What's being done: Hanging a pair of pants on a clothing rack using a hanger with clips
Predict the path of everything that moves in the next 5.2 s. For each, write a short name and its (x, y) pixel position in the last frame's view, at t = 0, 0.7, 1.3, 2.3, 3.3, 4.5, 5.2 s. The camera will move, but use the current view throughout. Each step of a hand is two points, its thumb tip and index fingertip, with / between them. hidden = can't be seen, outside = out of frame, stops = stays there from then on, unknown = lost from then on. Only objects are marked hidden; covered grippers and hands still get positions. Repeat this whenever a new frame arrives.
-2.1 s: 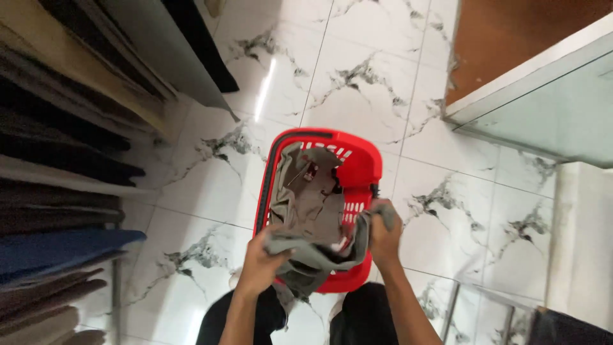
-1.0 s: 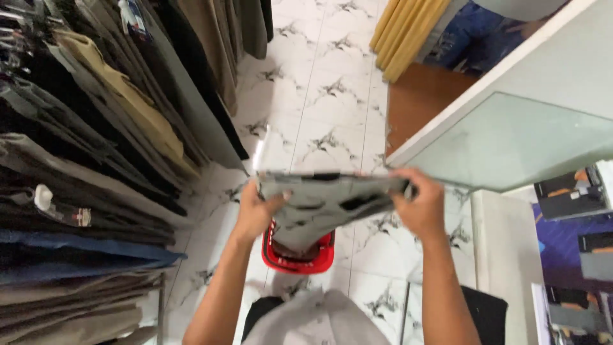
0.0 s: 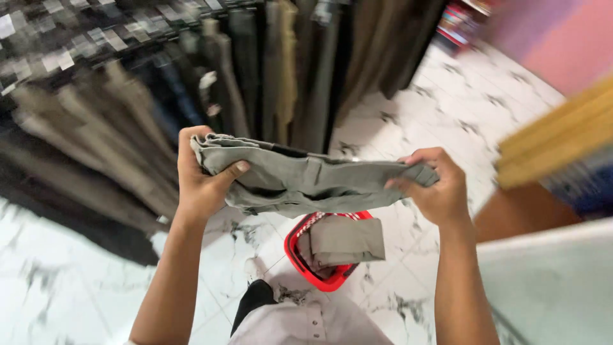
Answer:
gray-green cargo pants: (311, 182) (143, 254) (86, 236) (123, 209) (113, 212) (102, 219) (92, 234)
left hand: (248, 162)/(216, 136) (63, 249)/(25, 247) (29, 262)/outside (62, 240)/(33, 245) (59, 241)/(8, 267) (42, 251)/(46, 249) (43, 236)/(42, 240)
right hand: (389, 176)/(410, 161) (246, 199)/(249, 183) (173, 188)/(171, 163) (190, 168)/(175, 150) (178, 166)/(160, 144) (35, 201)/(39, 211) (38, 221)/(36, 214)

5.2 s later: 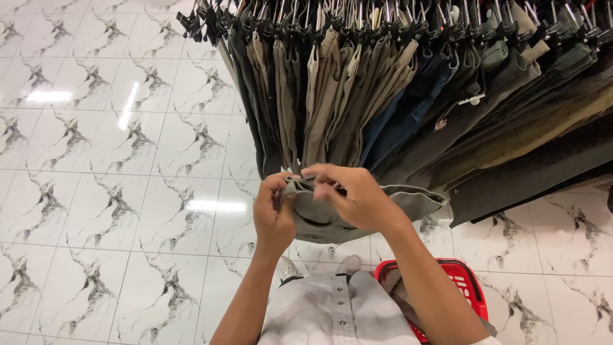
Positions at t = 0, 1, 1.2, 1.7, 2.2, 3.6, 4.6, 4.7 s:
gray-green cargo pants: (326, 218) (383, 171) (379, 173) (312, 204) (307, 183) (296, 172) (382, 177) (381, 180)
left hand: (289, 187)/(287, 191) (321, 199)/(313, 182) (324, 205)/(319, 177) (275, 190)/(265, 168) (238, 160)/(235, 150) (276, 146)/(248, 101) (302, 185)/(295, 181) (306, 193)/(301, 181)
right hand: (309, 189)/(302, 174) (318, 188)/(309, 191) (324, 182)/(305, 192) (384, 190)/(374, 168) (408, 126)/(401, 144) (290, 135)/(289, 113) (497, 62)/(504, 91) (494, 66)/(496, 85)

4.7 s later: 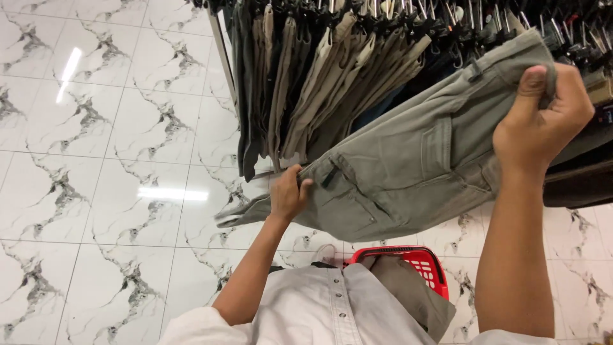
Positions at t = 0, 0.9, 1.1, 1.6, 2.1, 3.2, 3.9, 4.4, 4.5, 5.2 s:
gray-green cargo pants: (397, 172) (411, 170) (393, 172) (346, 202) (352, 213) (414, 186) (413, 179) (393, 186) (394, 186) (380, 187)
left hand: (310, 182)/(301, 170) (290, 173)/(286, 185) (285, 165)/(275, 181) (351, 170)/(351, 177) (357, 173)/(353, 173) (304, 207)/(299, 193) (298, 205)/(295, 204) (288, 193)/(285, 190) (290, 199)/(283, 189) (258, 176)/(246, 191)
right hand: (539, 68)/(526, 87) (578, 85)/(570, 106) (524, 106)/(518, 120) (364, 176)/(355, 167) (352, 178)/(352, 174) (454, 143)/(457, 141) (453, 134)/(459, 133) (441, 144)/(446, 141) (440, 146)/(446, 142) (422, 154)/(426, 153)

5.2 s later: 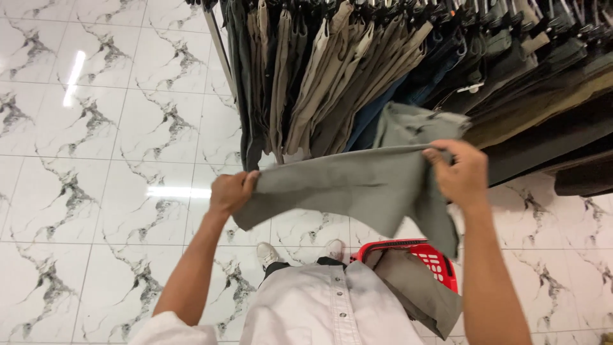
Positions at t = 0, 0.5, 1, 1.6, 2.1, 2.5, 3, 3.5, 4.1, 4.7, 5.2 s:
gray-green cargo pants: (383, 182) (350, 193) (371, 172) (370, 180) (355, 192) (308, 181) (258, 163) (267, 108) (234, 63) (199, 69) (204, 68)
left hand: (260, 174)/(248, 190) (359, 178)/(351, 159) (277, 196)/(281, 185) (312, 184)/(319, 159) (348, 171)/(343, 159) (278, 158)/(278, 150) (196, 140)/(197, 133) (199, 91)/(203, 92) (190, 55)/(194, 64) (179, 53)/(185, 55) (185, 53)/(188, 55)
right hand: (426, 147)/(430, 146) (356, 166)/(356, 161) (429, 136)/(424, 134) (370, 143)/(372, 136) (355, 164)/(351, 156) (387, 177)/(399, 130) (346, 134)/(344, 127) (371, 72)/(358, 103) (275, 18)/(278, 23) (215, 7)/outside outside

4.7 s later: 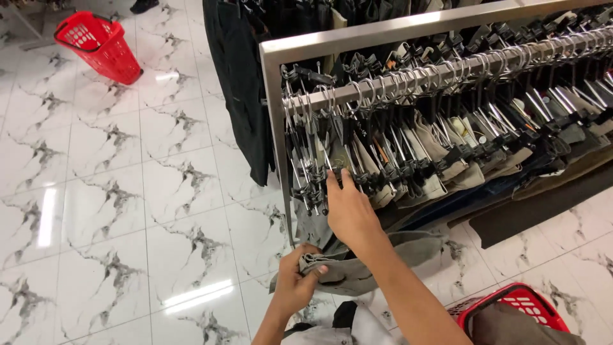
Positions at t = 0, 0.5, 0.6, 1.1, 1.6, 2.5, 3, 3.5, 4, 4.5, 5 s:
gray-green cargo pants: (350, 270) (347, 263) (351, 263) (361, 261) (363, 264) (347, 269) (347, 270) (343, 269) (349, 266) (361, 260) (385, 293)
black and metal clip hanger: (324, 153) (327, 152) (330, 150) (336, 138) (336, 134) (332, 153) (334, 153) (328, 146) (351, 130) (387, 168) (440, 248)
left hand: (326, 263)/(322, 255) (325, 255)/(319, 250) (328, 255)/(323, 251) (335, 255)/(330, 254) (338, 257)/(333, 254) (332, 260)/(326, 261) (324, 263)/(319, 264) (322, 264)/(318, 262) (327, 261)/(322, 258) (340, 260)/(325, 258) (373, 276)/(344, 216)
right hand: (346, 205)/(332, 171) (324, 191)/(327, 183) (329, 188)/(332, 185) (345, 171)/(337, 157) (349, 167)/(341, 151) (331, 209)/(334, 173) (343, 194)/(340, 206) (322, 183)/(328, 176) (340, 173)/(344, 168) (423, 223)/(413, 194) (497, 289)/(474, 268)

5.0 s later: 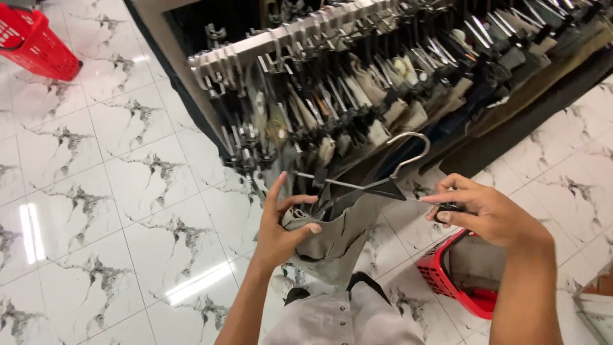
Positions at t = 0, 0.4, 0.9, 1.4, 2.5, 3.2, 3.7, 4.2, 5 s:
gray-green cargo pants: (333, 240) (412, 265) (490, 279) (499, 293) (495, 296) (509, 303) (505, 289) (479, 277) (476, 274)
black and metal clip hanger: (385, 188) (441, 209) (503, 237) (531, 237) (516, 225) (581, 243) (526, 244) (517, 239) (593, 254)
left hand: (320, 225)/(285, 173) (396, 246)/(355, 192) (457, 254)/(436, 249) (475, 270)/(448, 258) (456, 251)/(449, 241) (485, 266)/(446, 248) (491, 284)/(461, 270) (476, 285)/(465, 263) (451, 277)/(451, 270)
right hand: (440, 217)/(420, 202) (481, 217)/(476, 209) outside/(556, 232) (585, 189)/(585, 227) (561, 190)/(549, 189) (532, 247)/(489, 233) (490, 265)/(483, 257) (475, 252)/(480, 249) (594, 253)/(495, 232)

